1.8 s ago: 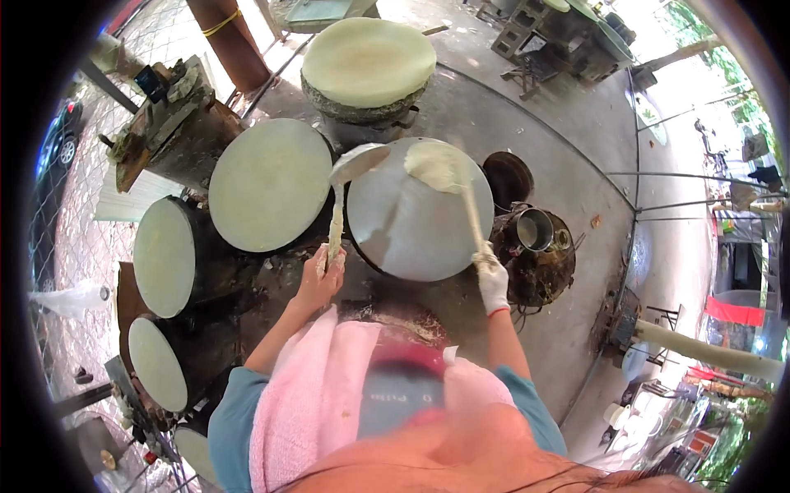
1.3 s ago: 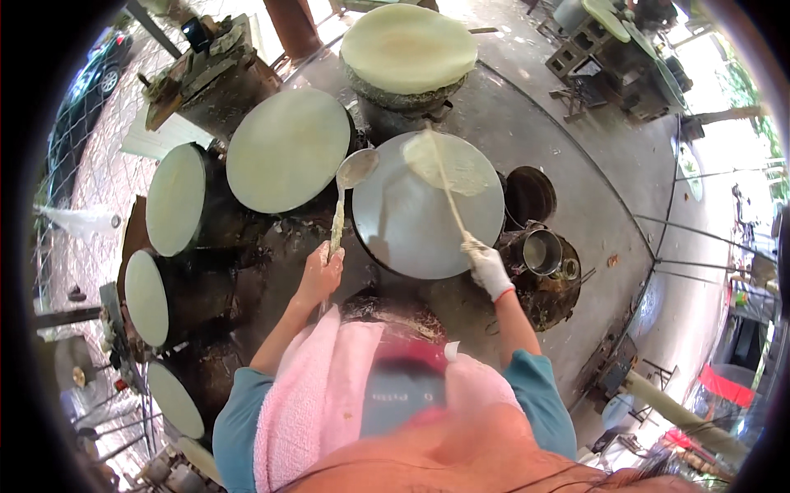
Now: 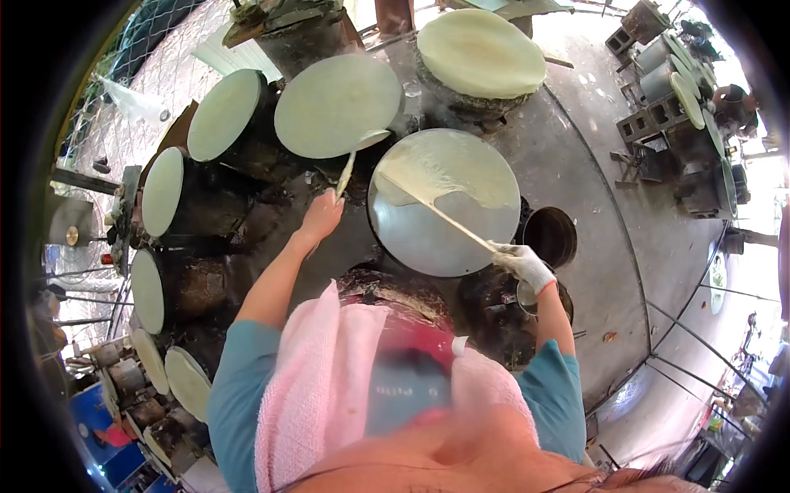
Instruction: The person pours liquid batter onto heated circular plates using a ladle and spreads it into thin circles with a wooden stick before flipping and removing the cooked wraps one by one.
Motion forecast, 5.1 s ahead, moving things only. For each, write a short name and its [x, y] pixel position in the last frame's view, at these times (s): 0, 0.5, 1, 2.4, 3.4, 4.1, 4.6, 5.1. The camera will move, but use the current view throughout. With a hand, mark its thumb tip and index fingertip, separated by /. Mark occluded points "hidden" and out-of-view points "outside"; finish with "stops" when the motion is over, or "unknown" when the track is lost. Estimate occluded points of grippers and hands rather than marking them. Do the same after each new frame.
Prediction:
metal ladle: [348, 169] [356, 229] [297, 192] [294, 247] [348, 233] [439, 212] [376, 228] [222, 268]
long flat wooden stick: [451, 222] [441, 242] [384, 198] [470, 241] [480, 271] [436, 267] [463, 251] [392, 242]
left hand: [344, 198]/[336, 200] [334, 255]/[329, 252] [292, 239]/[292, 236] [303, 289]/[303, 294] [351, 269]/[345, 277] [441, 226]/[437, 230] [375, 245]/[378, 249] [227, 277]/[232, 284]
right hand: [499, 252]/[496, 242] [482, 280]/[478, 269] [382, 227]/[376, 232] [478, 287]/[480, 279] [475, 299]/[476, 290] [421, 300]/[428, 290] [460, 284]/[457, 283] [404, 297]/[412, 284]

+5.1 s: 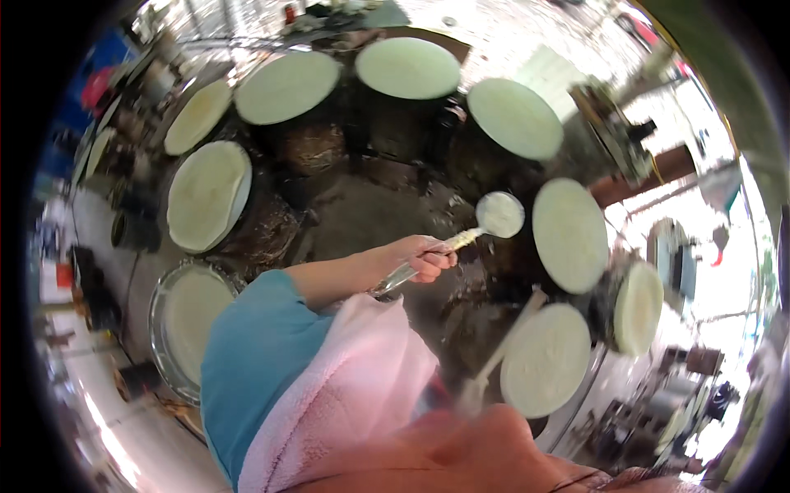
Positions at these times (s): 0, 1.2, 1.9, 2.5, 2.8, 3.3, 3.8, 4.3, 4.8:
metal ladle: [459, 240] [219, 380] [202, 321] [200, 306] [206, 326] [233, 309] [244, 311] [149, 356] [139, 302]
long flat wooden stick: [504, 345] [216, 229] [194, 71] [244, 92] [232, 72] [231, 203] [304, 281] [193, 212] [235, 199]
thin round cooked wrap: [206, 194] [199, 201] [182, 123] [210, 129] [201, 119] stops
left hand: [448, 247]/[450, 260] [228, 384]/[227, 373] [210, 327]/[209, 313] [208, 312]/[205, 301] [218, 323]/[224, 319] [241, 318]/[244, 320] [245, 311]/[248, 306] [152, 360]/[158, 349] [146, 303]/[153, 300]
right hand: [470, 381]/[479, 377] [221, 195]/[215, 194] [191, 77]/[192, 74] [236, 89]/[239, 88] [230, 90]/[242, 82] [267, 216]/[263, 197] [339, 269]/[336, 263] [260, 242]/[249, 224] [284, 221]/[282, 207]

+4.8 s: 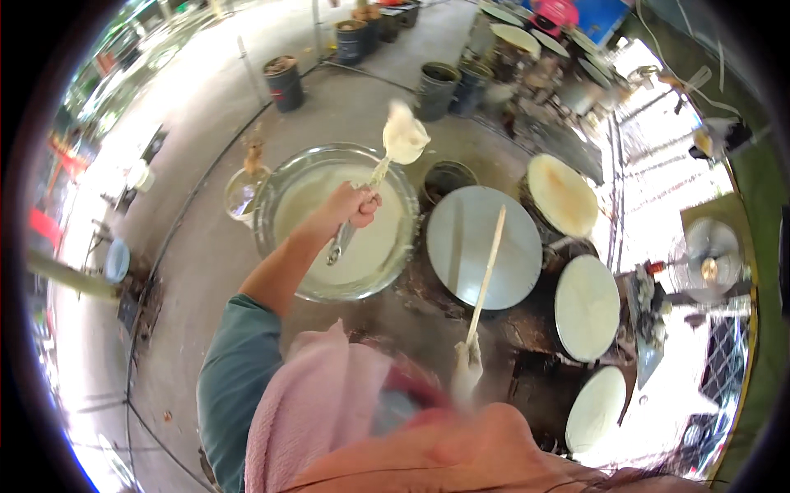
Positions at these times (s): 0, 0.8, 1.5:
metal ladle: [377, 176] [476, 235] [413, 218]
long flat wooden stick: [486, 281] [513, 283] [512, 263]
left hand: [375, 190]/[379, 202] [475, 255]/[466, 252] [403, 241]/[397, 235]
right hand: [464, 347]/[476, 336] [506, 308]/[502, 306] [510, 300]/[508, 297]

